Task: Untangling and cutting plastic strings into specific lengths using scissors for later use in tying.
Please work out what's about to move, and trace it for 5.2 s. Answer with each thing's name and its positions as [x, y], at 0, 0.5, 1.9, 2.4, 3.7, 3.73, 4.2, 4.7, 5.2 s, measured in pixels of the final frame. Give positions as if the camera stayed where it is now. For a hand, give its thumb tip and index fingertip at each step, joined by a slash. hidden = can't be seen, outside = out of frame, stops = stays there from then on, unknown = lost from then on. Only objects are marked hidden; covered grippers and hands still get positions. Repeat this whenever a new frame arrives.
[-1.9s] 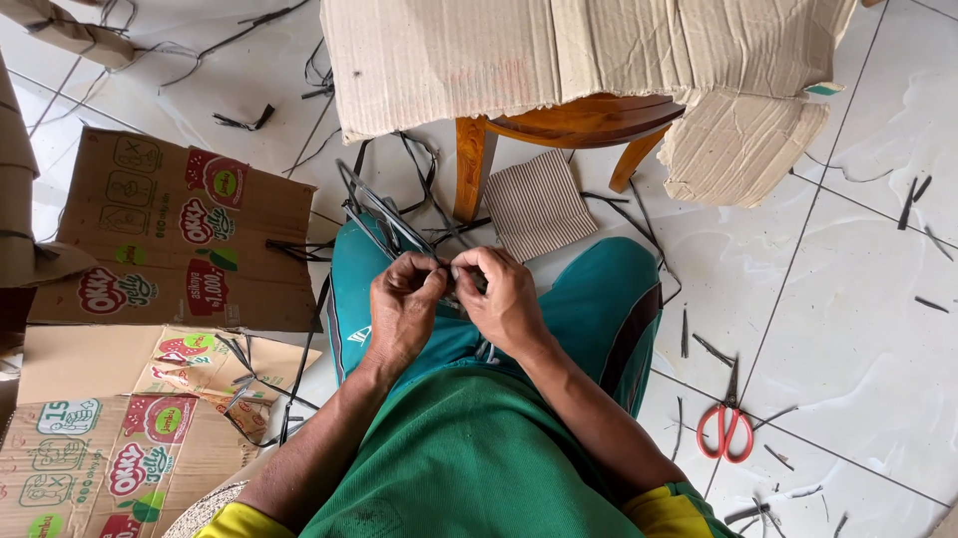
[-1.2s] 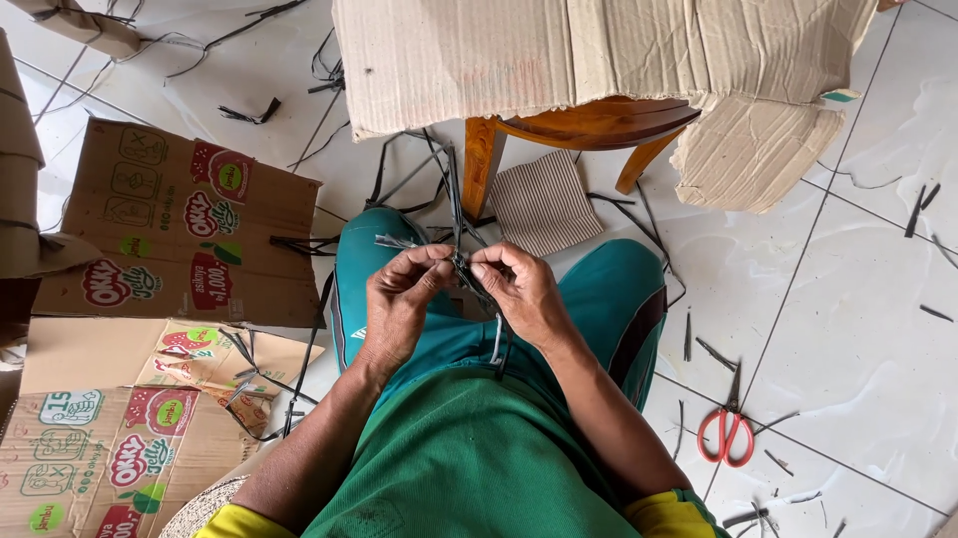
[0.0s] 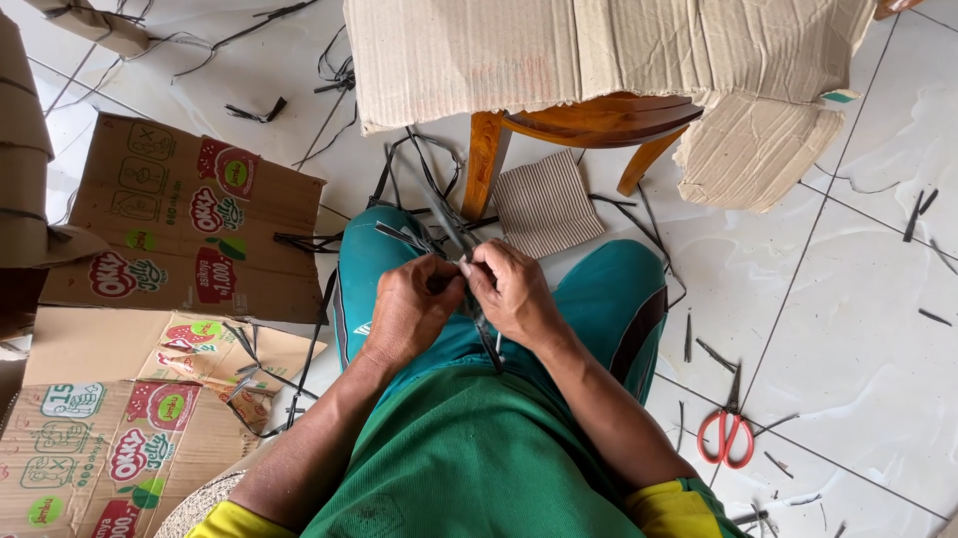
left hand: [463, 286]/[460, 281] [450, 284]/[454, 281] [447, 275]/[445, 267] [450, 269]/[449, 254] [462, 275]/[460, 257] [464, 275]/[462, 257] [466, 276]/[465, 261] [459, 269]/[452, 259] [463, 279]/[461, 270]
right hand: [465, 263]/[469, 264] [484, 252]/[486, 247] [463, 276]/[464, 262] [471, 269]/[470, 271] [475, 267]/[475, 265] [475, 266]/[476, 265] [472, 271]/[470, 273] stops

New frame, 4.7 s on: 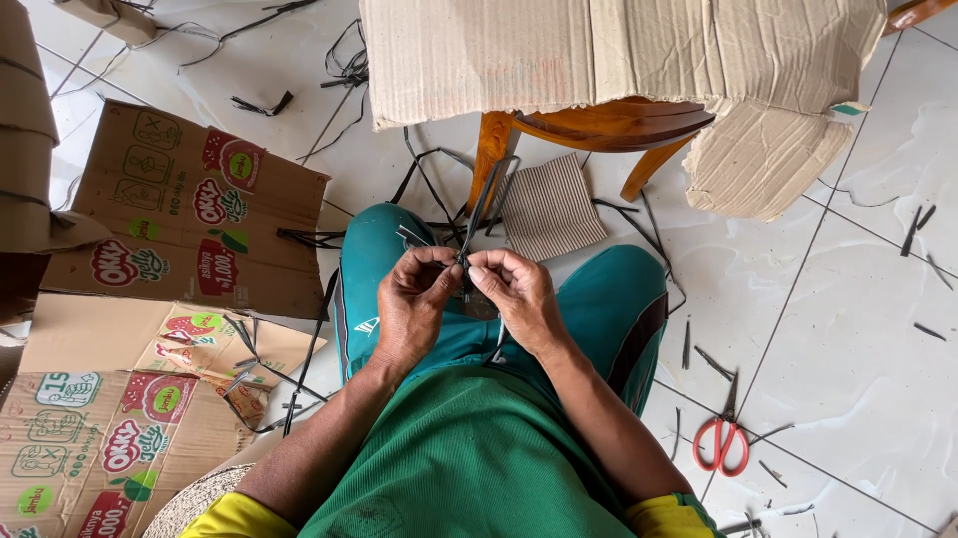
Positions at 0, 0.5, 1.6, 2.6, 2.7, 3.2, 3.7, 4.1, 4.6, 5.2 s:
left hand: [463, 268]/[456, 257] [467, 277]/[465, 268] [452, 265]/[437, 280] [464, 259]/[465, 263] [455, 259]/[462, 257] [437, 285]/[438, 274] [323, 203]/[349, 203] [465, 275]/[471, 254] [463, 271]/[472, 270] [459, 262]/[462, 265]
right hand: [474, 269]/[469, 265] [476, 265]/[471, 266] [469, 272]/[461, 273] [477, 267]/[471, 259] [478, 268]/[468, 258] [475, 276]/[468, 268] [499, 266]/[494, 257] [483, 266]/[478, 252] [482, 271]/[476, 253] [485, 272]/[483, 267]

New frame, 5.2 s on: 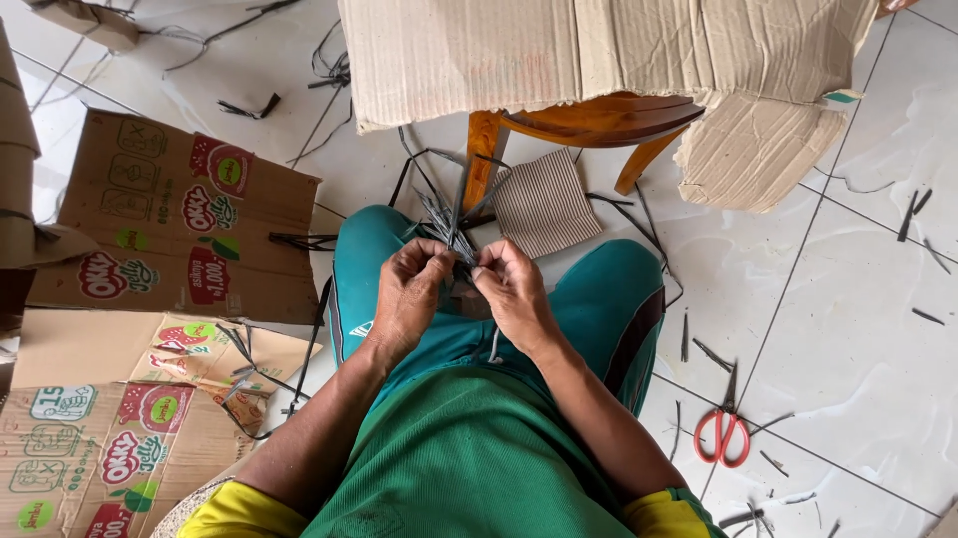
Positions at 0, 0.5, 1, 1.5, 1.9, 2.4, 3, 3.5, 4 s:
tangled bunch of black plastic strings: [458, 251] [468, 251] [476, 269] [470, 261] [457, 260] [453, 245] [470, 250] [467, 257] [463, 250]
left hand: [449, 261]/[452, 263] [456, 256]/[453, 259] [444, 254]/[442, 258] [461, 256]/[461, 262] [450, 280]/[450, 246] [437, 240]/[422, 219] [470, 239]/[480, 222] [448, 244]/[451, 257] [426, 251]/[434, 236]
right hand: [476, 270]/[474, 265] [490, 259]/[486, 254] [509, 270]/[503, 250] [491, 267]/[489, 256] [464, 272]/[465, 273] [468, 260]/[468, 253] [476, 256]/[462, 279] [487, 256]/[474, 256] [493, 261]/[472, 241]

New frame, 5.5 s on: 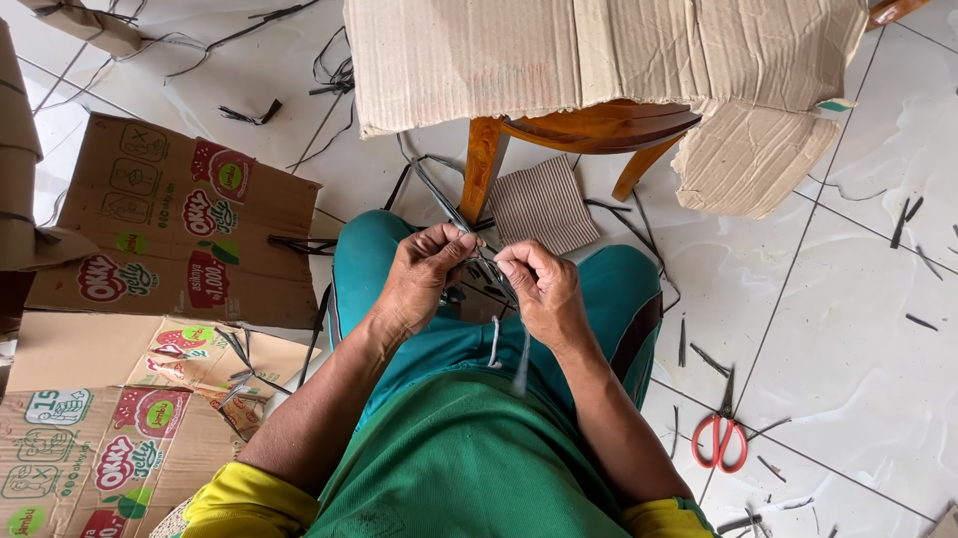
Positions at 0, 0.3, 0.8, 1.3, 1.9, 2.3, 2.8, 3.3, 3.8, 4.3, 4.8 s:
tangled bunch of black plastic strings: [481, 256] [476, 254] [472, 242] [474, 235] [476, 238] [454, 243] [453, 237] [490, 240] [643, 265] [656, 303] [576, 280]
left hand: [470, 237]/[470, 253] [472, 232]/[468, 249] [467, 230]/[473, 241] [447, 229]/[453, 230] [468, 241]/[470, 253] [422, 204]/[436, 218] [410, 201]/[427, 221] [301, 165]/[327, 179] [210, 179]/[225, 189] [452, 230]/[461, 236] [453, 250]/[454, 247]
right hand: [502, 260]/[496, 259] [499, 262]/[494, 261] [483, 267]/[479, 265] [487, 269]/[486, 272] [482, 264]/[483, 261] [493, 286]/[476, 292] [520, 270]/[509, 271] [550, 253]/[544, 259] [866, 319]/[852, 309] [868, 378]/[889, 365] [567, 265]/[580, 283]

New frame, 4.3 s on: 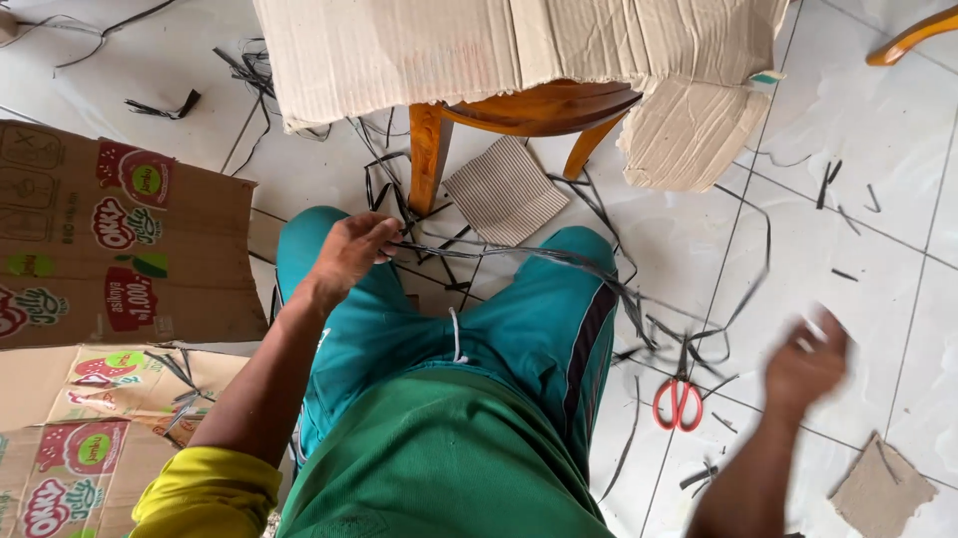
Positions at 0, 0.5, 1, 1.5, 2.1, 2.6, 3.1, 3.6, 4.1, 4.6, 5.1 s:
tangled bunch of black plastic strings: [599, 276] [522, 262] [578, 251] [645, 237] [551, 254] [547, 272] [526, 258] [517, 261] [503, 243] [486, 228] [539, 236]
left hand: [390, 222]/[401, 228] [394, 243]/[396, 240] [369, 222]/[406, 214] [73, 149]/[70, 121] [526, 269]/[521, 259] [482, 227]/[483, 207] [504, 246]/[512, 255] [499, 246]/[507, 250] [486, 238]/[492, 237] [422, 216]/[425, 227] [442, 214]/[451, 220]
right hand: [792, 326]/[810, 312] [512, 247]/[526, 264] [581, 239]/[581, 248] [649, 243]/[646, 244] [567, 261]/[559, 275] [558, 271]/[547, 293] [541, 274]/[544, 220] [552, 241]/[532, 214] [560, 243]/[556, 247] [665, 261]/[660, 255] [689, 263]/[685, 263]

